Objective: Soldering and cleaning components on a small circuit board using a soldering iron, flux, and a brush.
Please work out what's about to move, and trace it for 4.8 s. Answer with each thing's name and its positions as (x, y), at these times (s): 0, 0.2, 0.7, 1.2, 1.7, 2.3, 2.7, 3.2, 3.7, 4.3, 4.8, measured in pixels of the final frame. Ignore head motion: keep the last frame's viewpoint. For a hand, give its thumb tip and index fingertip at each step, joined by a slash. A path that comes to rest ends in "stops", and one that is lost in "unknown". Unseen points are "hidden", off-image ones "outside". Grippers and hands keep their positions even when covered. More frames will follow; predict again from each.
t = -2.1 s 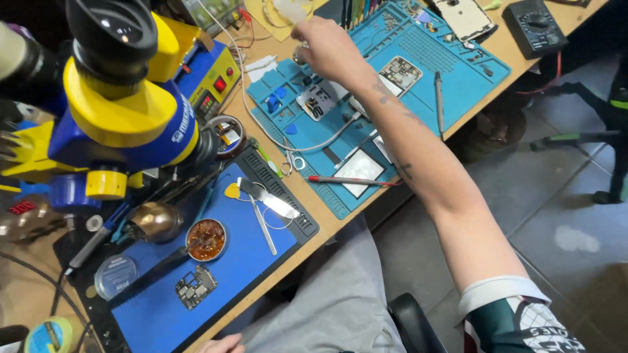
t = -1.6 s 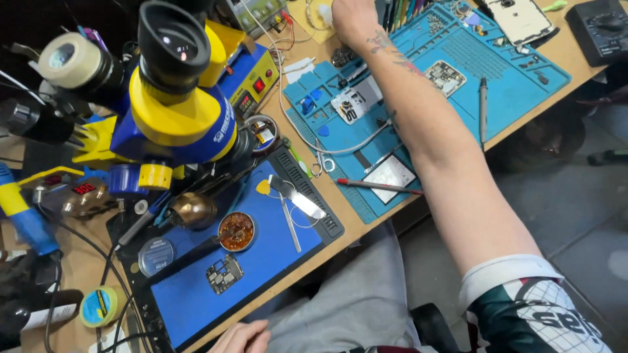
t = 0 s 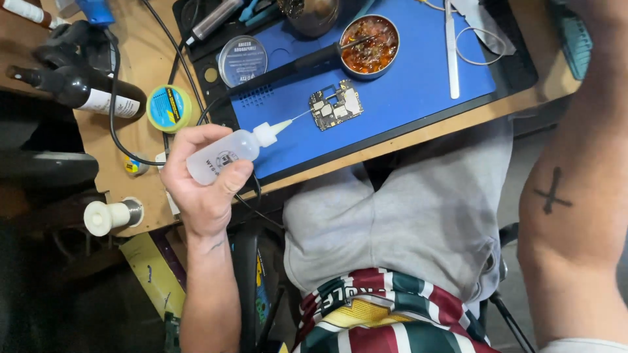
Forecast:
clear squeeze bottle with needle tip: (228, 154) (247, 149) (256, 144) (256, 143) (246, 153) (235, 108) (240, 108) stops
green toothbrush: hidden (519, 23) (443, 50) (441, 51) (446, 45) (372, 86) (320, 160) (286, 143) (297, 139) (306, 151) (289, 141)
left hand: (249, 160)/(224, 132) (268, 155)/(248, 131) (282, 147)/(258, 129) (282, 144)/(257, 128) (268, 164)/(243, 138) (256, 116)/(221, 95) (289, 175)/(270, 160) (283, 141)/(277, 140) (299, 149)/(297, 153) (295, 152)/(292, 157) (284, 139)/(284, 152)

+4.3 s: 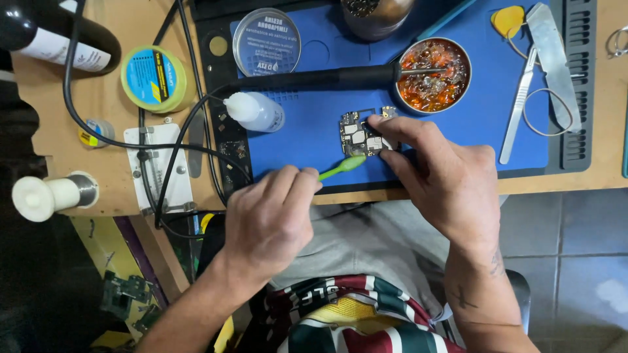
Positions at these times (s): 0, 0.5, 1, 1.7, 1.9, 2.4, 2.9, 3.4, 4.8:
green toothbrush: (322, 176) (305, 165) (298, 175) (288, 177) (288, 172) (299, 164) (328, 156) (322, 164) (260, 170)
left hand: (308, 174)/(304, 179) (302, 161)/(299, 176) (287, 171)/(293, 174) (285, 170)/(287, 176) (284, 165)/(288, 172) (293, 168)/(297, 165) (317, 157)/(317, 159) (311, 158)/(308, 163) (235, 96)/(244, 88)
right hand: (383, 150)/(384, 126) (384, 152)/(391, 133) (383, 154)/(392, 136) (395, 155)/(396, 140) (396, 154)/(394, 137) (400, 149)/(389, 133) (401, 148)/(388, 132) (398, 152)/(388, 134) (401, 172)/(419, 164)

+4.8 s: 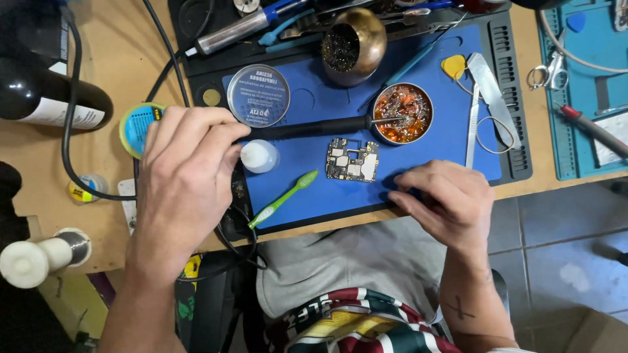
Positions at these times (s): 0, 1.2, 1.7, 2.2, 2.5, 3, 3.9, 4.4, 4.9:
clear squeeze bottle with needle tip: (258, 156) (249, 270) (258, 287) (284, 270) (274, 264) (278, 281) (277, 272) stops
black soldering iron: (314, 128) (285, 131) (204, 162) (201, 161) (216, 159) (218, 164) (218, 166) stops
left hand: (234, 140)/(243, 133) (267, 282)/(241, 246) (274, 294)/(252, 263) (279, 282)/(283, 249) (271, 272)/(267, 247) (273, 293)/(272, 262) (277, 284)/(270, 256) stops
right hand: (385, 193)/(400, 185) (329, 118)/(330, 132) (259, 160)/(252, 150) (261, 147)/(243, 148) (258, 151)/(254, 146) (253, 158)/(258, 155) (269, 161)/(260, 161) stops

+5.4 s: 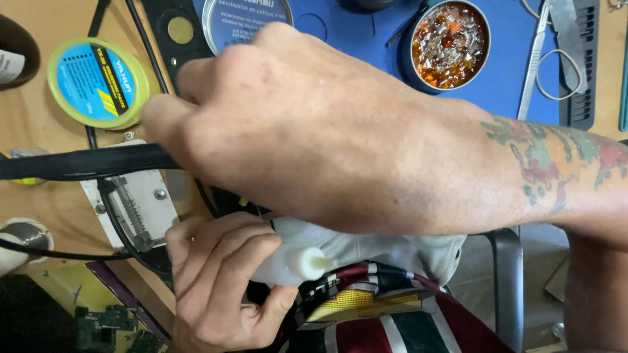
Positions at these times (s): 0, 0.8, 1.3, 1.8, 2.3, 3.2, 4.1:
clear squeeze bottle with needle tip: (286, 264) (291, 226) (295, 197) (251, 217) (135, 11) (148, 49) (167, 65)
green toothbrush: (243, 202) (243, 202) (243, 202) (243, 202) (243, 202) (243, 202) (273, 179)
black soldering iron: (152, 156) (256, 85) (315, 46) (336, 60) (356, 47) (361, 55) (391, 64)
left hand: (293, 269)/(273, 241) (254, 221)/(248, 274) (282, 179)/(281, 190) (272, 235)/(242, 193) (187, 55)/outside (179, 72)/(110, 2) (250, 196)/(260, 178)

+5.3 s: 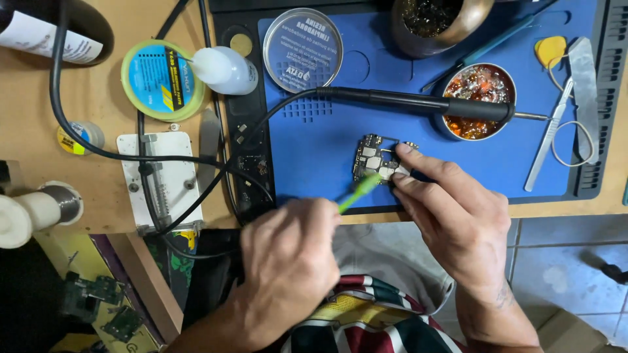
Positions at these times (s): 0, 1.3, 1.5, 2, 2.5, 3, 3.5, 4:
green toothbrush: (341, 208) (304, 200) (350, 190) (322, 199) (335, 203) (336, 191) (358, 186) (345, 176)
small circuit board: (383, 162) (369, 163) (367, 158) (368, 159) (370, 161) (381, 158) (393, 156) (385, 155)
left hand: (324, 199)/(320, 216) (287, 209)/(296, 200) (320, 208)/(326, 197) (294, 212)/(311, 191) (310, 194)/(307, 216) (319, 177)/(317, 186) (341, 171)/(339, 176) (342, 160)/(334, 171)
right hand: (394, 185)/(402, 181) (388, 187)/(395, 181) (388, 186)/(393, 179) (388, 186)/(393, 178) (390, 187)/(394, 179) (401, 188)/(407, 172) (409, 183)/(407, 157) (408, 184)/(404, 156)

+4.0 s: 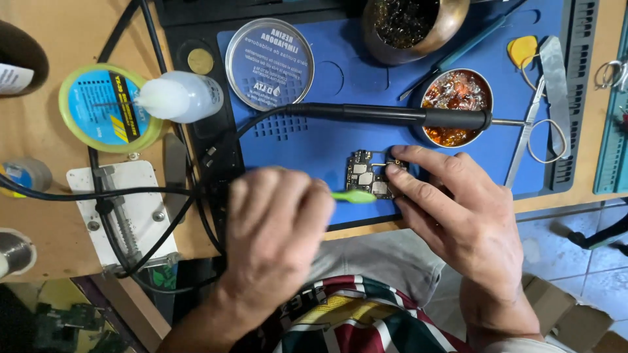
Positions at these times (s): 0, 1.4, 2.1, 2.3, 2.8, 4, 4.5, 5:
green toothbrush: (333, 196) (347, 208) (341, 199) (348, 203) (332, 189) (288, 199) (312, 221) hidden
small circuit board: (374, 175) (373, 175) (373, 178) (372, 176) (372, 176) (371, 184) (373, 186) (397, 195)
left hand: (329, 180)/(322, 192) (316, 188)/(315, 225) (306, 180)/(308, 214) (330, 180)/(313, 213) (324, 177)/(313, 212) (274, 206)/(294, 205) (352, 283)/(349, 258) (469, 39)/(455, 56)
right hand: (398, 196)/(392, 169) (397, 194)/(389, 172) (396, 194)/(389, 170) (395, 194)/(388, 169) (394, 192)/(387, 169) (367, 222)/(395, 175) (366, 221)/(394, 175) (383, 228)/(407, 186)

